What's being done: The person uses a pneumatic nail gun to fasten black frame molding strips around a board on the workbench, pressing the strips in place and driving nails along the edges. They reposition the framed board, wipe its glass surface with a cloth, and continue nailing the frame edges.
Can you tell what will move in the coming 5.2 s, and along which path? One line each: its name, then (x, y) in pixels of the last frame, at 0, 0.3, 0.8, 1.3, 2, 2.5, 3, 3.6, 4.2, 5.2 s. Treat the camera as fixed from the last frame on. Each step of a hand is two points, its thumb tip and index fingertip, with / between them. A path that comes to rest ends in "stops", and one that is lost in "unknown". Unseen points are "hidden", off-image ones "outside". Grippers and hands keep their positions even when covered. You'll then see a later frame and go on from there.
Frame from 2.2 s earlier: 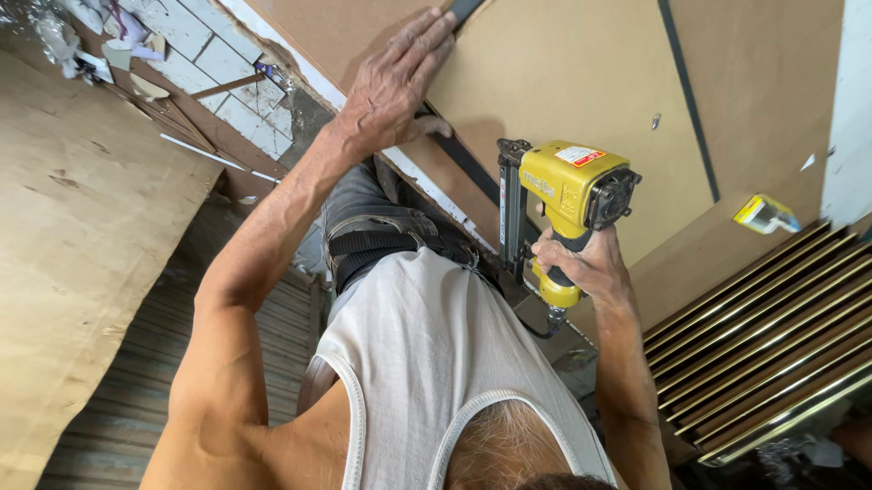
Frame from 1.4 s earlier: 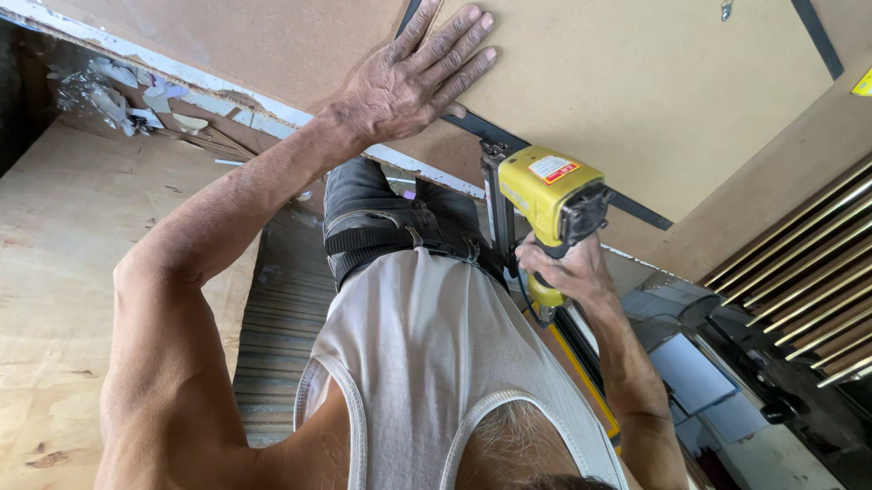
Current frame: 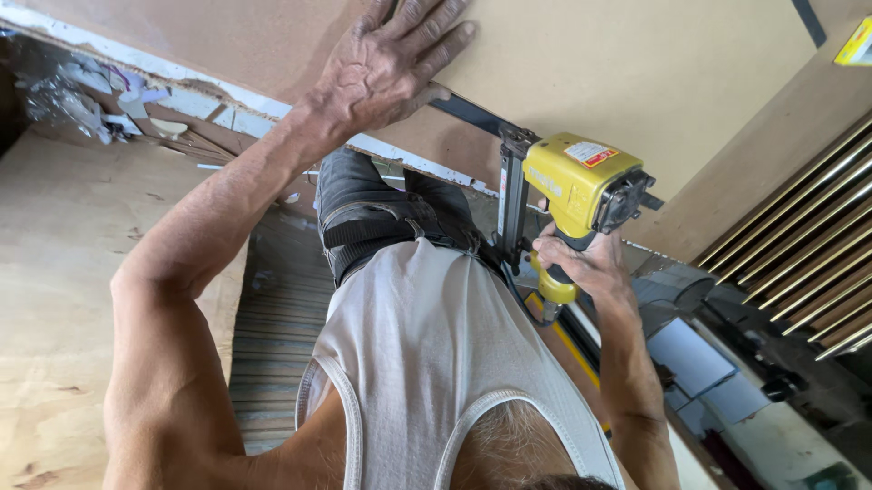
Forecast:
yellow pneumatic nail gun: (568, 201) (567, 240) (616, 227) (622, 227) (637, 235) (683, 254) (689, 251) (733, 180) stops
assembled black and gold calligraphy frame: (627, 68) (601, 110) (592, 115) (589, 111) (584, 113) (491, 94) (494, 93) (566, 1) outside outside
left hand: (439, 99)/(461, 27) (510, 144)/(597, 73) (503, 149)/(603, 80) (505, 142)/(605, 80) (503, 147)/(601, 80) (591, 186)/(659, 148) (590, 187)/(653, 147) outside outside outside
right hand: (541, 242)/(545, 204) (555, 277)/(555, 260) (589, 262)/(592, 233) (587, 261)/(595, 228) (603, 268)/(612, 237) (651, 283)/(659, 255) (658, 279)/(664, 254) (706, 202)/(754, 181) (744, 207)/(750, 191) (718, 385)/(727, 381)

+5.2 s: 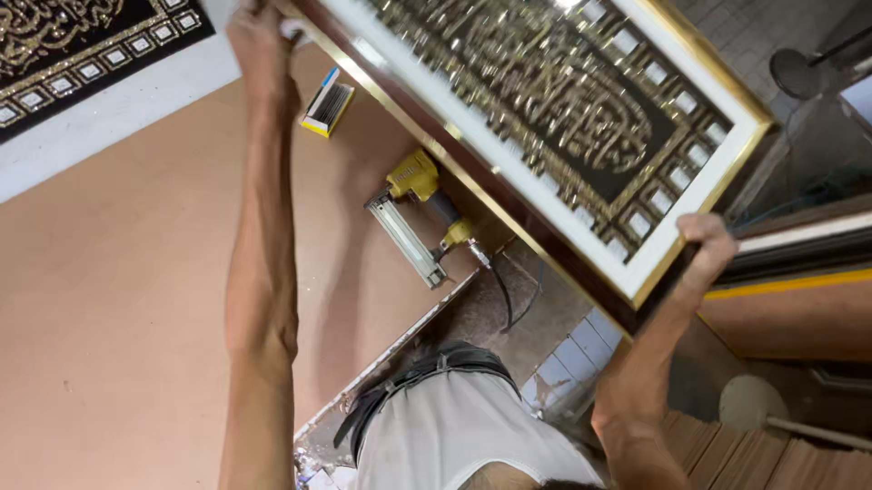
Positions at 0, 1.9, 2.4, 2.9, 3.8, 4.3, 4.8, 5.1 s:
black glass frame with white liner: hidden hidden hidden outside (170, 355) (127, 367) stops
plaid cloth: hidden outside outside outside outside outside (16, 468) (94, 435)
right hand: (670, 246)/(663, 236) (160, 391)/(134, 367) outside outside (292, 366)/(291, 349) (248, 406)/(246, 385) (183, 446)/(174, 399) (179, 395)/(186, 395)

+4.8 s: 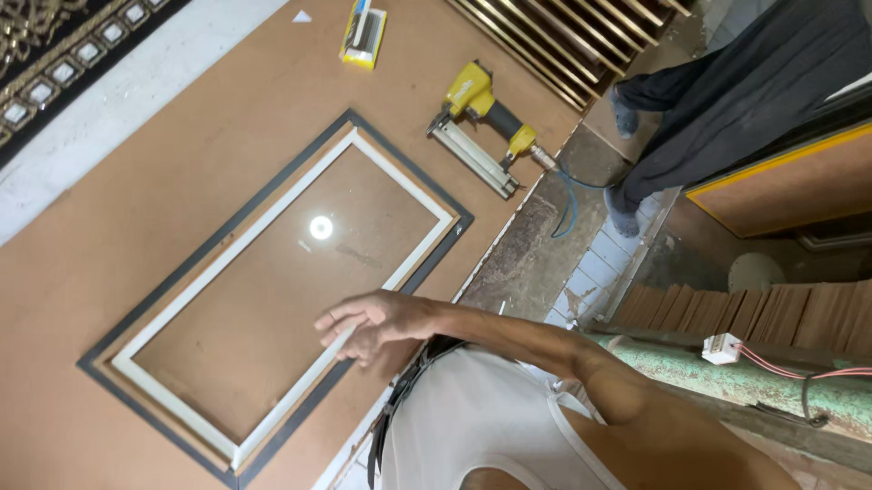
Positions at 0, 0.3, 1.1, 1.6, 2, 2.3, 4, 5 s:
plaid cloth: (233, 386) (300, 342) (346, 199) (255, 329) (322, 277) (417, 231) (359, 243) (272, 405)
left hand: (138, 448)/(122, 443) (372, 334)/(357, 320) (160, 392)/(148, 382) (163, 393)/(158, 383) (170, 397)/(163, 388) (167, 401)/(160, 390) unknown
right hand: (361, 349)/(325, 320) (334, 313)/(329, 318) (359, 238)/(330, 196) (296, 373)/(253, 348) (321, 324)/(320, 266) (393, 258)/(421, 217) (388, 273)/(357, 223) (304, 396)/(280, 400)

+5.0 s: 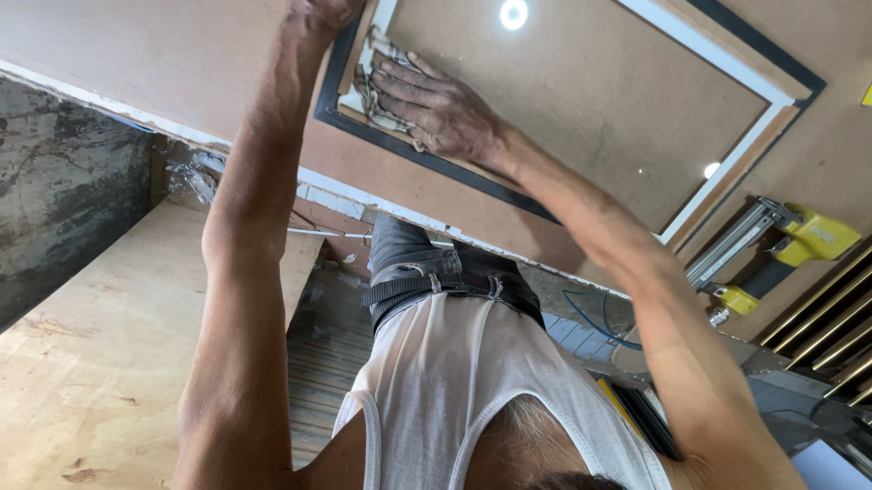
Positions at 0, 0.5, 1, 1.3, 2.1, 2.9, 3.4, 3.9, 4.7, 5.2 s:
plaid cloth: (386, 88) (405, 27) (647, 187) (594, 122) outside outside stops
calligraphy panel with tan backing board: hidden hidden hidden hidden hidden outside outside outside outside (584, 67)
right hand: (396, 118)/(382, 88) (403, 53)/outside (622, 186)/(681, 181) (555, 119)/(627, 107) (593, 105)/(610, 51) outside unknown

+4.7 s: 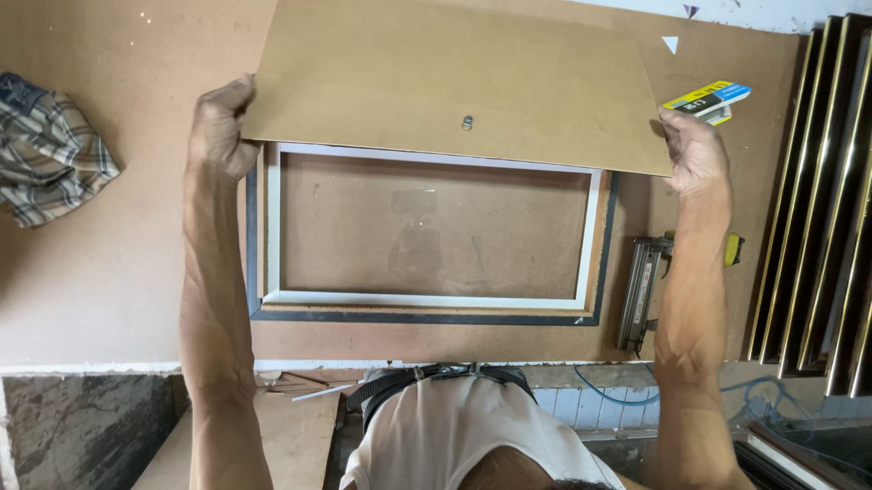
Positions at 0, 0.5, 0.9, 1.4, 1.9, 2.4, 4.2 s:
calligraphy panel with tan backing board: (456, 82) (442, 203) (444, 203) (449, 204) (430, 253) (427, 257) (434, 223)
left hand: (249, 77)/(265, 79) (252, 255)/(239, 230) (276, 252)/(258, 233) (287, 240)/(262, 223) (277, 249)/(251, 226) (273, 252)/(249, 234) (444, 331)/(437, 280)
right hand: (678, 111)/(649, 102) (607, 268)/(625, 227) (586, 276)/(606, 243) (584, 265)/(610, 230) (582, 281)/(612, 243) (578, 279)/(609, 243) unknown

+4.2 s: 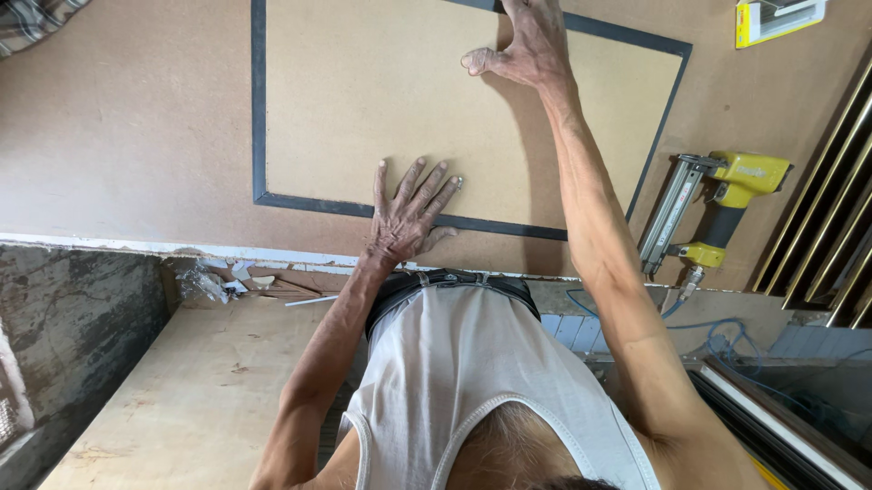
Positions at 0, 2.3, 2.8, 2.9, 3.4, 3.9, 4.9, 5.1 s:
yellow pneumatic nail gun: (725, 201) (669, 270) (665, 269) (666, 268) (698, 210) (706, 180) (717, 111) (724, 103)
calligraphy panel with tan backing board: (456, 120) (436, 159) (436, 159) (436, 159) (436, 159) (436, 159) (447, 135) (445, 139)

